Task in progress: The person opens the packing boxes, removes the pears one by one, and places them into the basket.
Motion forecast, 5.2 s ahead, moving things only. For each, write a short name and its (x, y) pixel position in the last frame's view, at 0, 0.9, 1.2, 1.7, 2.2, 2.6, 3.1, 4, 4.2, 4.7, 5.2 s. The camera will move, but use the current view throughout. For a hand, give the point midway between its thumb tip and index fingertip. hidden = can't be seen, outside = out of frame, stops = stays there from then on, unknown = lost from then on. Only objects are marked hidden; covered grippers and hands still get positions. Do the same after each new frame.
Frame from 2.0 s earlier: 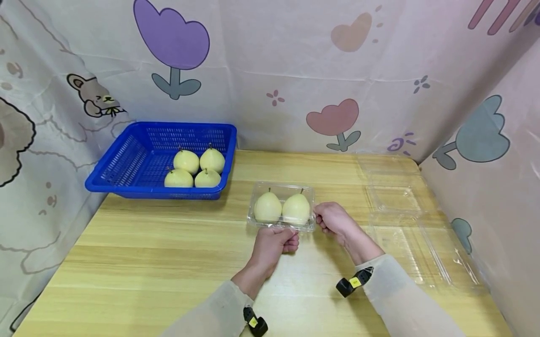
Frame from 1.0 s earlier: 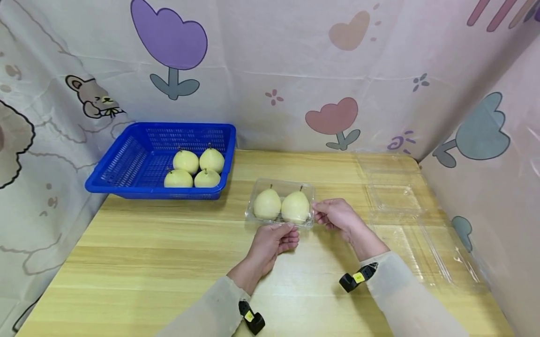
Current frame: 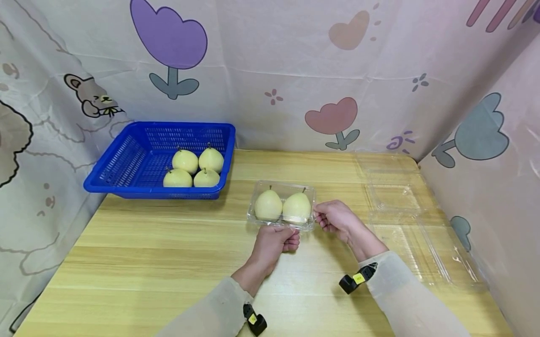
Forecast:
right hand: (309, 213) (309, 213) (309, 213) (309, 213) (310, 213) (309, 213) (312, 206) (319, 184) (319, 178) (319, 171) (320, 169)

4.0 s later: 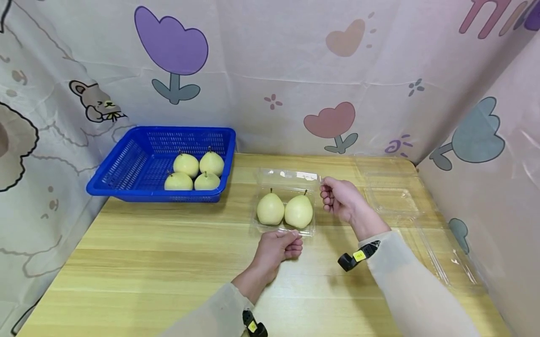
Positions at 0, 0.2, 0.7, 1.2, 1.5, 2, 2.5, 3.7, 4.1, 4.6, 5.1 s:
left hand: (296, 238) (296, 238) (297, 238) (298, 239) (298, 239) (293, 240) (272, 224) (258, 222) (257, 203) (266, 204) (267, 212)
right hand: (318, 187) (317, 181) (318, 174) (318, 172) (318, 173) (317, 177) (313, 183) unknown

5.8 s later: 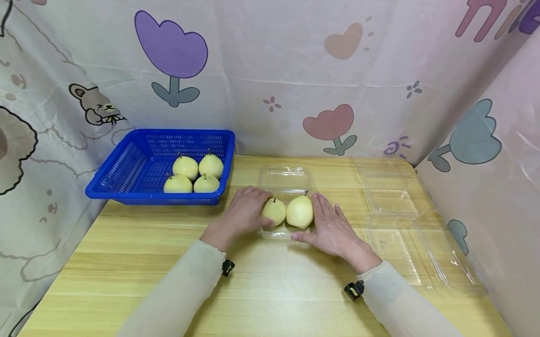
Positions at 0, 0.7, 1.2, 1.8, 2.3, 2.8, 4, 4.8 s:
pale yellow pear: (273, 212) (273, 211) (272, 202) (218, 165) (149, 151) (147, 176) (152, 184) (149, 187)
left hand: (268, 211) (267, 212) (266, 206) (211, 170) (140, 154) (135, 176) (140, 182) (138, 182)

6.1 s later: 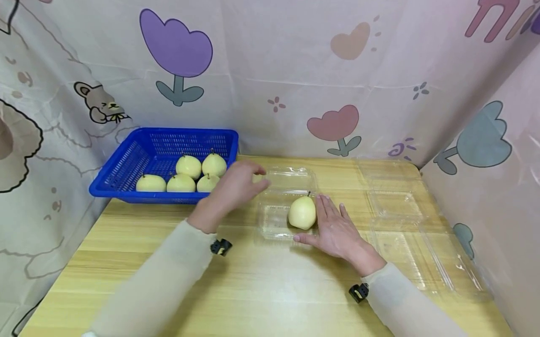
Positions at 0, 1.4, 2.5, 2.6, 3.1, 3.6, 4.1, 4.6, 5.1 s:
pale yellow pear: (302, 213) (299, 219) (294, 212) (294, 212) (291, 211) (289, 206) (261, 183) (177, 140) (155, 148)
left hand: (262, 177) (297, 216) (288, 214) (288, 214) (286, 214) (281, 210) (253, 186) (168, 143) (143, 153)

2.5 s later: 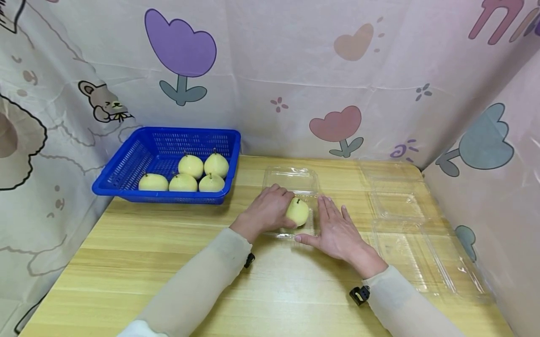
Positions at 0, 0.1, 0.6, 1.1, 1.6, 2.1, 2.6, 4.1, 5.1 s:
pale yellow pear: (296, 213) (295, 213) (293, 211) (291, 206) (263, 183) (180, 140) (158, 147) (167, 166) (168, 167)
left hand: (290, 214) (290, 214) (287, 214) (283, 210) (255, 186) (172, 143) (146, 152) (157, 166) (154, 159)

